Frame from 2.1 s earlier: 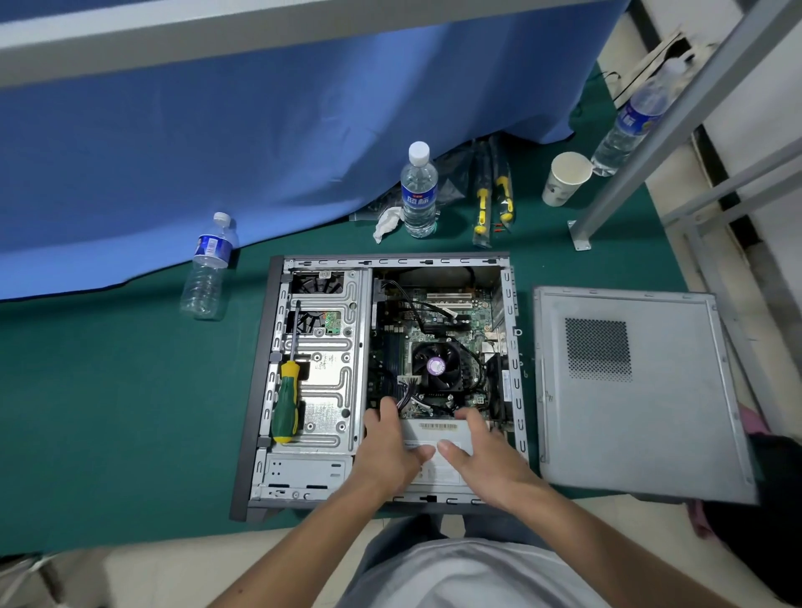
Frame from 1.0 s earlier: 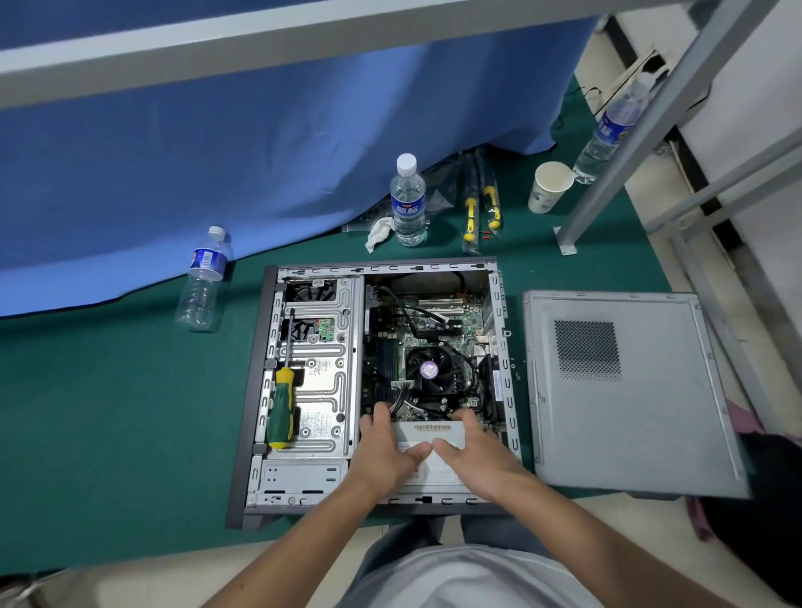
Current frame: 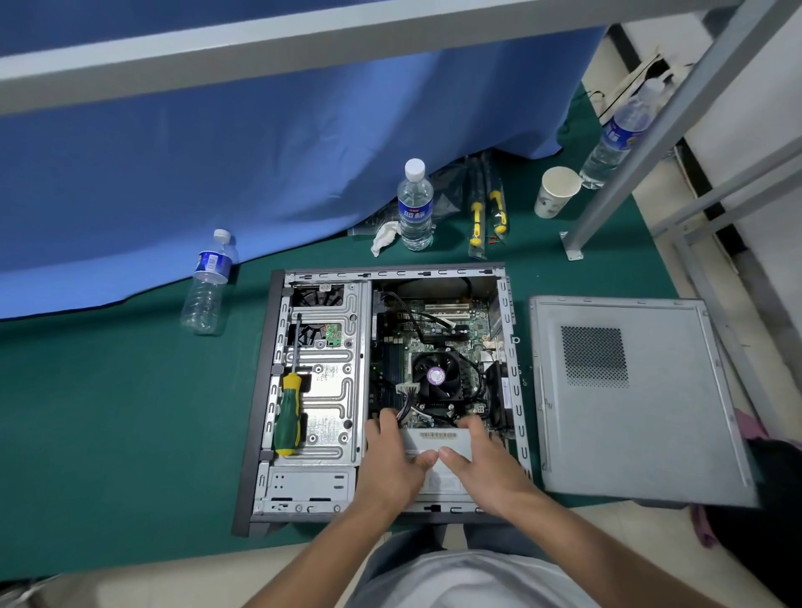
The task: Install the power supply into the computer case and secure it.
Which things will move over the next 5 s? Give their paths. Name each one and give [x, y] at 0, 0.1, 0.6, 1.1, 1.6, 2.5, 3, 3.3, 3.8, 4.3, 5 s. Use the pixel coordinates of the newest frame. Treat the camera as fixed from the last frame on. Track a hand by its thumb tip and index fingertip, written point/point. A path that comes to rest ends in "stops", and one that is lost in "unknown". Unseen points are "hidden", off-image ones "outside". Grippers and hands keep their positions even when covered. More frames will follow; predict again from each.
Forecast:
left hand: [433, 445]/[405, 422] [433, 445]/[406, 423] [436, 445]/[407, 422] [436, 446]/[409, 420] [439, 447]/[406, 418] [439, 451]/[411, 427] [432, 443]/[406, 425] [432, 447]/[406, 429] [429, 451]/[406, 433] [432, 462]/[407, 431] [437, 476]/[414, 430]
right hand: [441, 443]/[455, 425] [442, 442]/[455, 425] [441, 442]/[453, 424] [446, 443]/[460, 425] [448, 443]/[461, 420] [449, 445]/[457, 424] [447, 440]/[455, 424] [444, 443]/[453, 428] [442, 455]/[449, 428] [436, 466]/[450, 427] [441, 484]/[451, 427]

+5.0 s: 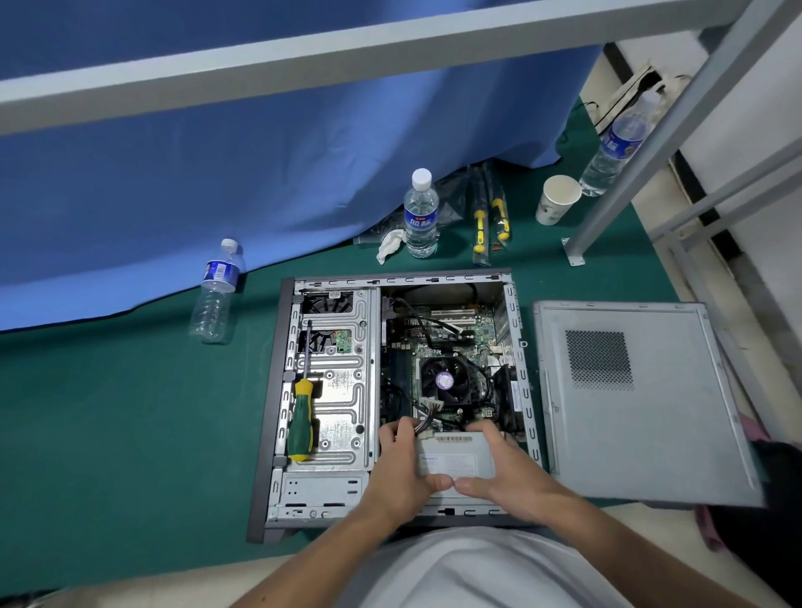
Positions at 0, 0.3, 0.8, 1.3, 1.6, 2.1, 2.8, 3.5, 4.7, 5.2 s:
grey metal power supply unit: [450, 466] [451, 472] [451, 475] [458, 477] [473, 477] [477, 476] [486, 476] stops
yellow and black power cable with small white plug: hidden hidden hidden hidden [449, 438] [449, 438] [449, 438] [449, 438] [436, 426] [460, 412]
multicolored main power cable bundle: [426, 420] [426, 420] [426, 420] [426, 420] [426, 420] [426, 420] [426, 420] [426, 420] [425, 378] [409, 399]
left hand: [450, 479]/[426, 434] [445, 485]/[423, 447] [442, 473]/[422, 444] [457, 476]/[423, 441] [473, 476]/[439, 437] [470, 478]/[442, 428] [479, 473]/[464, 438] [478, 474]/[447, 434] [418, 392]/[419, 399] [393, 393]/[393, 378]
right hand: [454, 487]/[463, 431] [456, 488]/[463, 439] [456, 484]/[465, 440] [501, 377]/[520, 347] [495, 343]/[521, 322] [505, 327]/[513, 321] [505, 327]/[514, 320] [506, 328]/[515, 321] [446, 408]/[443, 404] [470, 401]/[474, 401]

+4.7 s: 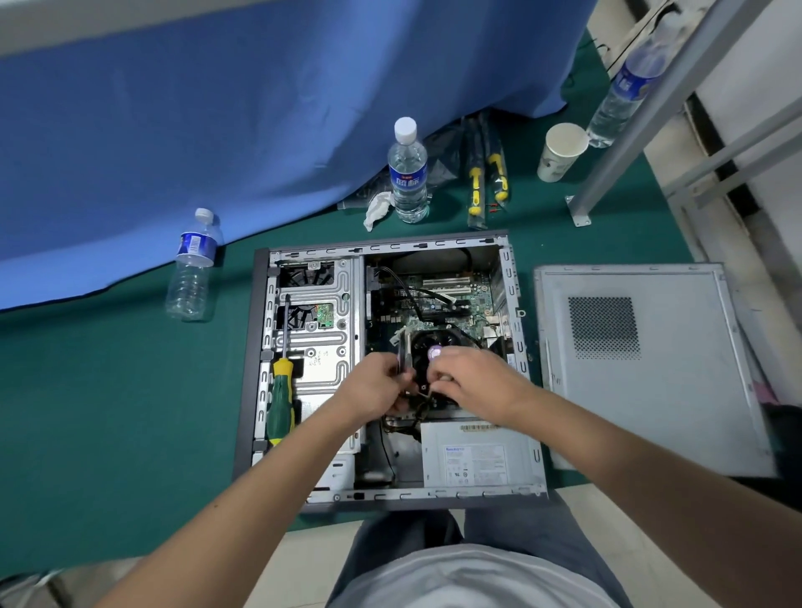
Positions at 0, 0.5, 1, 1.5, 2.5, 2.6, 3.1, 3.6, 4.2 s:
yellow and black power cable with small white plug: [426, 404] [453, 388] [448, 385] [450, 370] [480, 378] [480, 377] hidden hidden hidden
multicolored main power cable bundle: [405, 357] [393, 377] [400, 360] stops
left hand: [406, 369]/[408, 376] [381, 370]/[381, 353] [397, 369]/[395, 360] [441, 382]/[446, 370] [475, 377]/[483, 367] [477, 375]/[487, 367] [463, 373]/[464, 379] stops
right hand: [436, 385]/[433, 381] [463, 376]/[467, 376] [460, 374]/[461, 370] [476, 325]/[466, 316] [473, 278]/[485, 260] stops

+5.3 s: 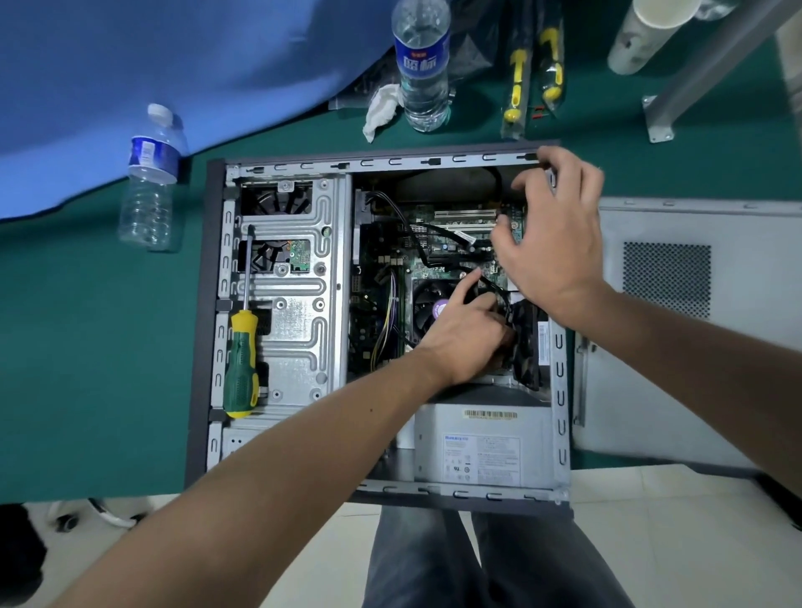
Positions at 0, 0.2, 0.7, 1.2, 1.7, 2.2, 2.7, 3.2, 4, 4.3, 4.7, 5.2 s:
multicolored main power cable bundle: [387, 322] [387, 322] [387, 322] [380, 333] [390, 332] [395, 340] [394, 340] [392, 341] [398, 338] stops
left hand: [480, 344]/[478, 355] [481, 344]/[482, 355] [334, 237]/[326, 202] [328, 237]/[325, 195] [325, 238]/[326, 197] [331, 233]/[330, 192] [325, 232]/[334, 195] stops
right hand: [506, 216]/[521, 195] [506, 219]/[522, 197] [512, 222]/[521, 193] [404, 295]/[395, 290] [392, 269]/[392, 269] [386, 273]/[392, 268] [373, 280]/[381, 265] [380, 262]/[384, 264] [378, 263]/[380, 267] [376, 278]/[382, 274] [373, 279]/[379, 276] [377, 256]/[376, 256]

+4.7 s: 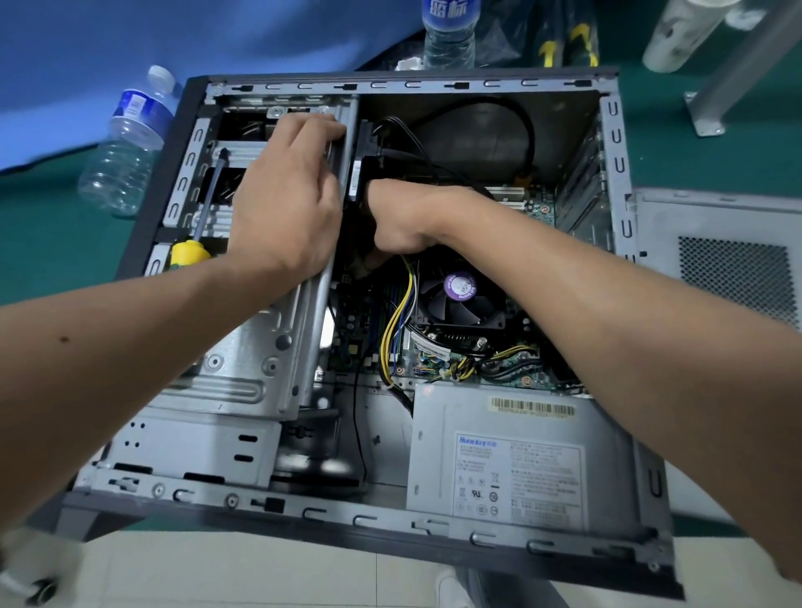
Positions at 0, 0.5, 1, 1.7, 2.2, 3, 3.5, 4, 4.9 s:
multicolored main power cable bundle: [399, 315] [396, 311] [386, 317] [382, 317] [382, 318] [378, 317] [373, 318] [373, 322] [373, 326]
right hand: [371, 252]/[379, 246] [379, 224]/[377, 223] [376, 223]/[367, 222] [372, 227]/[364, 227] [372, 230]/[367, 229] [347, 232]/[351, 221] [341, 233]/[351, 221] [351, 229]/[351, 222] [365, 222]/[362, 217]

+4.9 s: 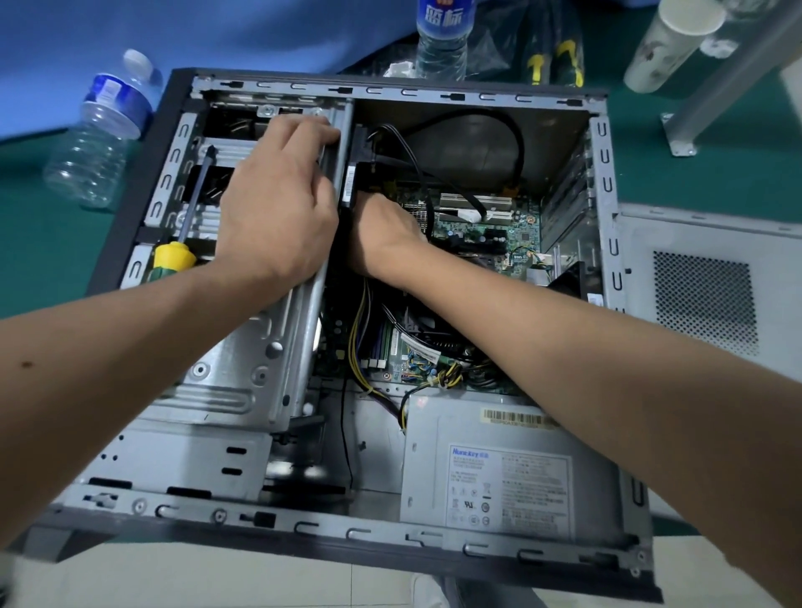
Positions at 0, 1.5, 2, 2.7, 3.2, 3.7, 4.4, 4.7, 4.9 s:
multicolored main power cable bundle: [360, 331] [361, 319] [359, 331] [359, 357] [361, 326] stops
left hand: [312, 172]/[329, 124] [310, 170]/[328, 123] [309, 172]/[327, 126] [315, 182]/[326, 132] [320, 178]/[328, 136] [317, 194]/[327, 140] [315, 184]/[328, 135] [234, 220]/[237, 144] [171, 274]/[163, 220]
right hand: [354, 226]/[350, 221] [360, 224]/[357, 224] [353, 241]/[351, 232] [356, 291]/[343, 275] [459, 280]/[421, 268] [498, 278]/[489, 305] [500, 271]/[511, 297] stops

